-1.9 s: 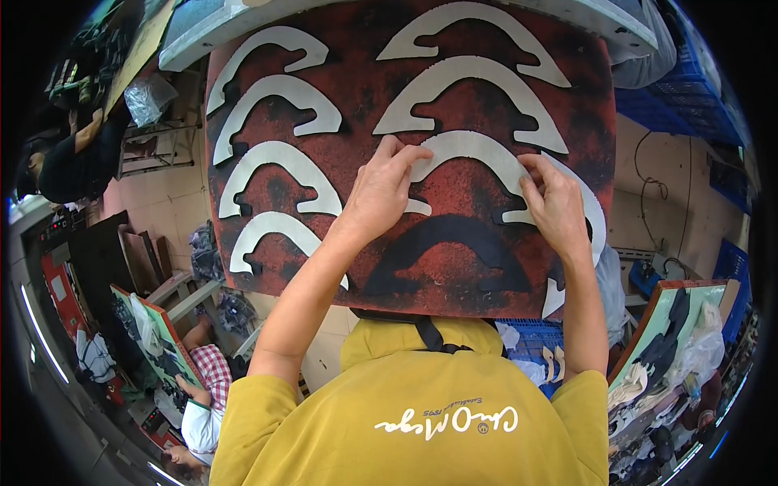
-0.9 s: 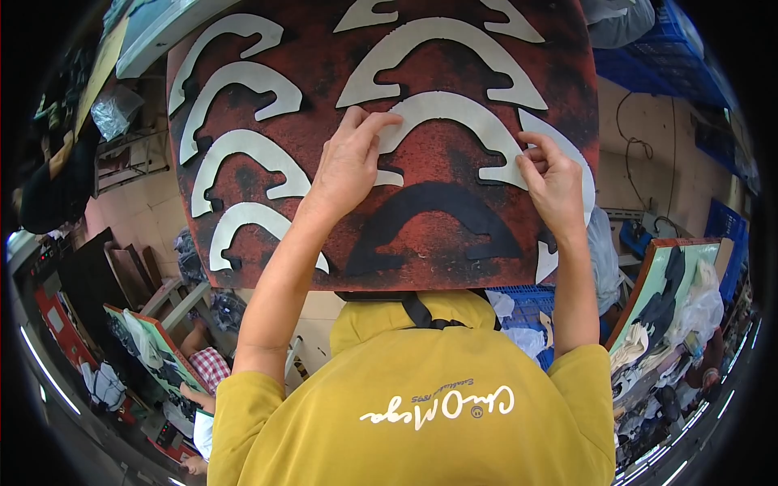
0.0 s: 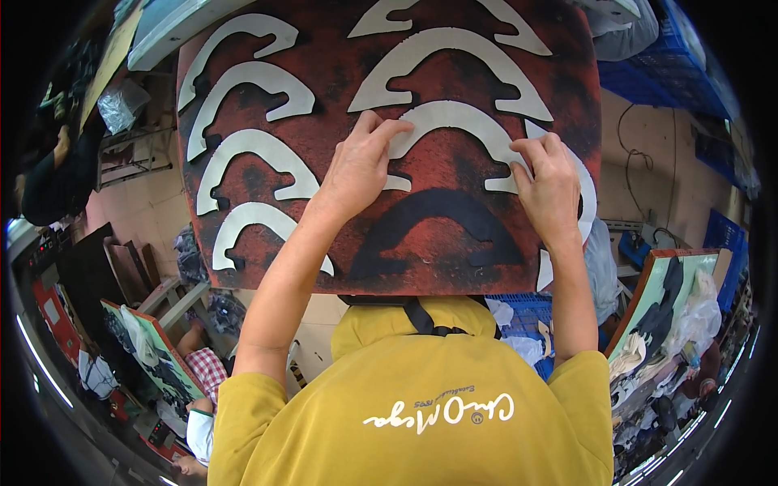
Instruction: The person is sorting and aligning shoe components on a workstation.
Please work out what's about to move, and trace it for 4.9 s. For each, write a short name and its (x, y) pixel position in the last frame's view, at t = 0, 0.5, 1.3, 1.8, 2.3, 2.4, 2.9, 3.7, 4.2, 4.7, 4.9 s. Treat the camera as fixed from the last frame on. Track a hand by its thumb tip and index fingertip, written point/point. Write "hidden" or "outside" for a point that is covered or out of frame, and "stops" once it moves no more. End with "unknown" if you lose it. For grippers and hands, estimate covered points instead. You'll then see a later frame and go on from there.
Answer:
white arch-shaped shoe piece: hidden hidden hidden hidden hidden hidden hidden (548, 350) (535, 382) (524, 383) (513, 382)
tan backing paper: hidden hidden hidden hidden hidden hidden hidden (546, 348) (532, 383) (519, 387) (481, 371)
left hand: (383, 144)/(408, 126) (385, 142)/(411, 126) (364, 176)/(373, 161) (370, 181)/(387, 160) (378, 184)/(392, 168) (378, 184)/(389, 163) (409, 257)/(434, 248) (527, 378)/(534, 381) (531, 383)/(532, 378) (525, 384)/(522, 381) (526, 372)/(523, 371)
right hand: (521, 161)/(522, 147) (483, 135)/(460, 115) (480, 131)/(457, 109) (479, 128)/(455, 106) (518, 145)/(512, 134) (536, 159)/(533, 148) (578, 320)/(581, 317) (546, 359)/(551, 358) (530, 389)/(527, 388) (516, 392)/(512, 390) (475, 375)/(472, 376)

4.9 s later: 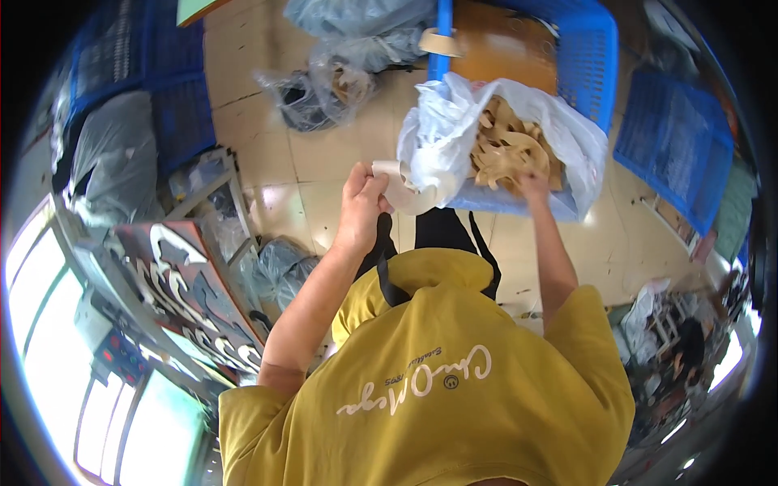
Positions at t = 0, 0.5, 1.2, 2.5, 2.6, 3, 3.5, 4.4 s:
white arch-shaped shoe piece: (407, 194) (305, 226) (233, 330) (210, 304) stops
left hand: (382, 175)/(388, 174) (280, 237)/(289, 225) (266, 340)/(266, 333) (233, 327)/(222, 319) stops
right hand: (515, 171)/(518, 174) (337, 231)/(311, 214) (222, 339)/(224, 331) (200, 287)/(200, 279) (200, 287)/(200, 279) (199, 287)/(199, 280) (198, 276)/(195, 268) (198, 275)/(192, 272)

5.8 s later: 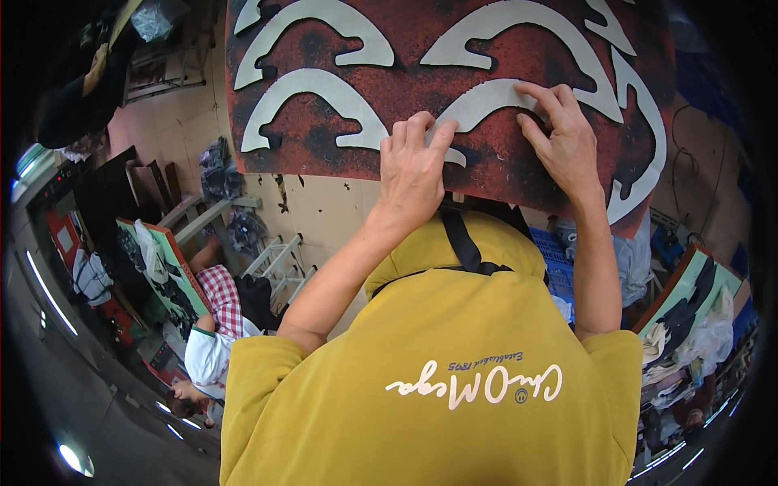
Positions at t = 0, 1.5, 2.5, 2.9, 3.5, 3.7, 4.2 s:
white arch-shaped shoe piece: (503, 94) (524, 96) (514, 94) (514, 92) (520, 95) stops
left hand: (431, 157)/(448, 123) (450, 166)/(459, 144) (430, 167)/(439, 149) (429, 163)/(440, 148) (423, 165)/(436, 146) (397, 178)/(416, 153) (357, 230)/(368, 225)
right hand: (526, 119)/(521, 90) (541, 178)/(546, 176) (469, 164)/(480, 166) (474, 158)/(480, 156) (474, 153)/(480, 152) (495, 161)/(499, 159) (456, 193)/(453, 185)

